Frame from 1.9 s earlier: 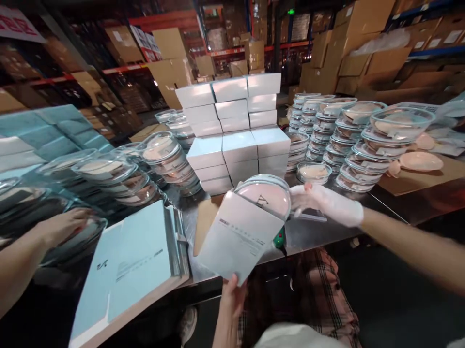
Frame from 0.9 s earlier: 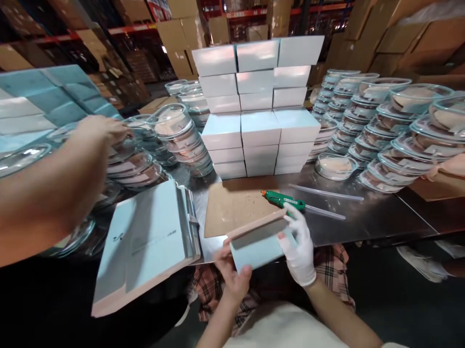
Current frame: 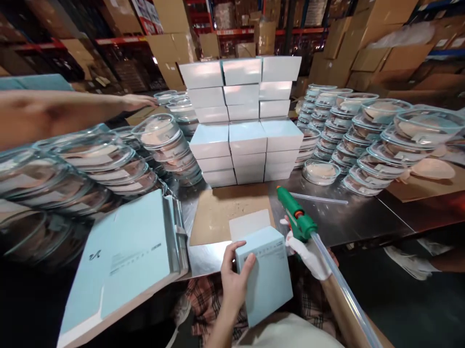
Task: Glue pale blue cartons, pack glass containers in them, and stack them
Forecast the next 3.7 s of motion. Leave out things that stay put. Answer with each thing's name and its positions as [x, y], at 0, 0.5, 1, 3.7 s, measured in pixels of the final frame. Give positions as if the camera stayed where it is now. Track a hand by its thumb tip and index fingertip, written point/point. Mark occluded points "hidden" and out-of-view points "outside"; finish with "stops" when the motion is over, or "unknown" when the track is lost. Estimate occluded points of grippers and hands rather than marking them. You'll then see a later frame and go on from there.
green hot glue gun: hidden hidden [304, 234] [276, 213]
pale blue carton: [264, 274] [269, 274] [256, 276] [283, 119]
left hand: [249, 253]/[243, 247] [261, 257]/[256, 250] [241, 261]/[234, 254] [134, 275]/[91, 274]

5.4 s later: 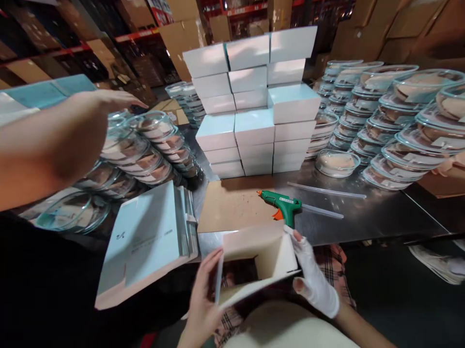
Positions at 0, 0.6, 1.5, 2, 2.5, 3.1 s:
green hot glue gun: [283, 205] [283, 205] [307, 204] hidden hidden [283, 212]
pale blue carton: [256, 266] [267, 264] [260, 268] [265, 273] [260, 269] [262, 273]
left hand: [237, 286]/[222, 257] [263, 293]/[253, 268] [251, 262]/[245, 253] [258, 261]/[252, 253] [252, 262]/[246, 252] [248, 266]/[242, 256]
right hand: [295, 278]/[289, 231] [283, 250]/[295, 233] [295, 229]/[296, 222] unknown

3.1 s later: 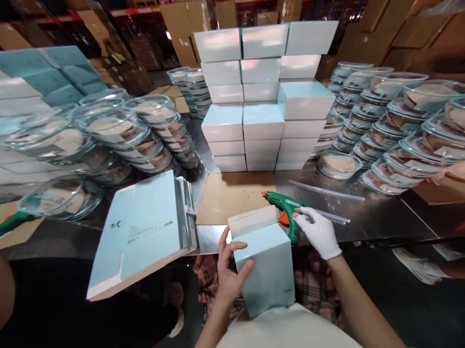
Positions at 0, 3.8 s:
pale blue carton: [264, 267] [262, 233]
left hand: [252, 259]/[244, 249] [245, 256]/[234, 245]
right hand: [289, 216]/[290, 214] [281, 230]/[279, 213]

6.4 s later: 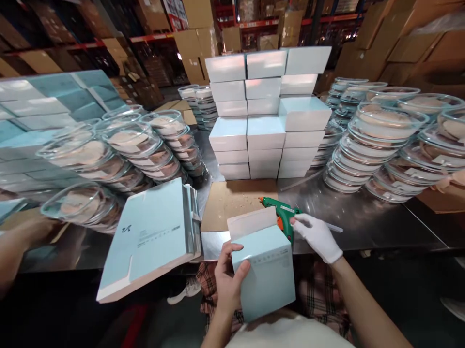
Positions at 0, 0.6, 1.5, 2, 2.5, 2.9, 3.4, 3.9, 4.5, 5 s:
pale blue carton: [264, 271] [269, 275] [263, 113] stops
pale blue carton: [145, 235] [145, 235] [145, 235] [138, 237] [143, 236] [198, 243] [252, 272] [252, 293] [257, 269] [264, 263]
left hand: [247, 259]/[242, 251] [248, 250]/[247, 250] [217, 265]/[206, 239] [122, 235]/[99, 242] [135, 241]/[107, 246] [203, 260]/[180, 241] [253, 269]/[248, 256] [259, 313]/[255, 263] [244, 286]/[225, 254] [253, 291]/[244, 272]
right hand: [286, 222]/[286, 223] [278, 253]/[273, 245] [249, 127]/[248, 107] [253, 237]/[244, 225] [262, 241]/[256, 228] [230, 223]/[230, 224] [284, 250]/[284, 242] [285, 293]/[268, 293] [279, 271]/[288, 228] [283, 248]/[291, 232]

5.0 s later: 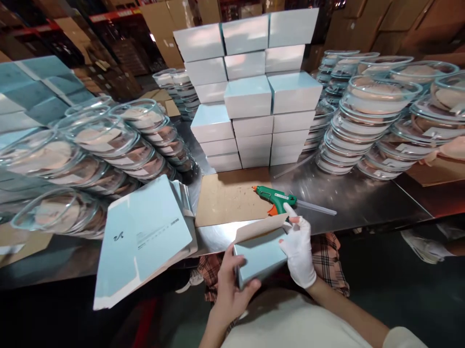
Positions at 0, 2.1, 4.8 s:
pale blue carton: [262, 251] [256, 262] [241, 212]
round lidded glass container: [381, 92] [381, 92] [320, 195]
left hand: [252, 279]/[243, 262] [240, 251]/[232, 242] [247, 236]/[212, 219]
right hand: [279, 236]/[287, 219] [282, 205]/[286, 215] [334, 229]/[322, 164]

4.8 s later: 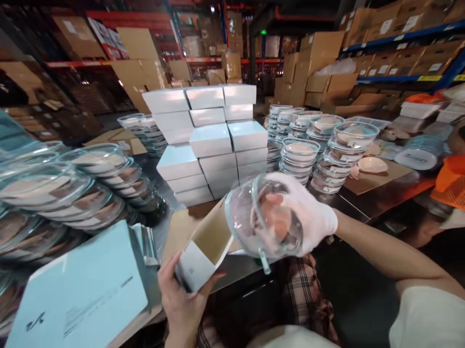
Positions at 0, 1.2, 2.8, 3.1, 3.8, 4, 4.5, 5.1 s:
green hot glue gun: hidden [241, 222] hidden [267, 237] [234, 229] stops
pale blue carton: [206, 246] [213, 260] [230, 287] [221, 289] [232, 292] [229, 293] [226, 284] [151, 150]
left hand: [215, 272]/[175, 261] [204, 290]/[194, 274] [224, 274]/[216, 269] [211, 281]/[202, 276] [216, 281]/[208, 276] [208, 278]/[194, 265] [202, 269]/[199, 270] [127, 328]/[90, 309]
right hand: [285, 244]/[263, 191] [232, 241]/[234, 235] unknown

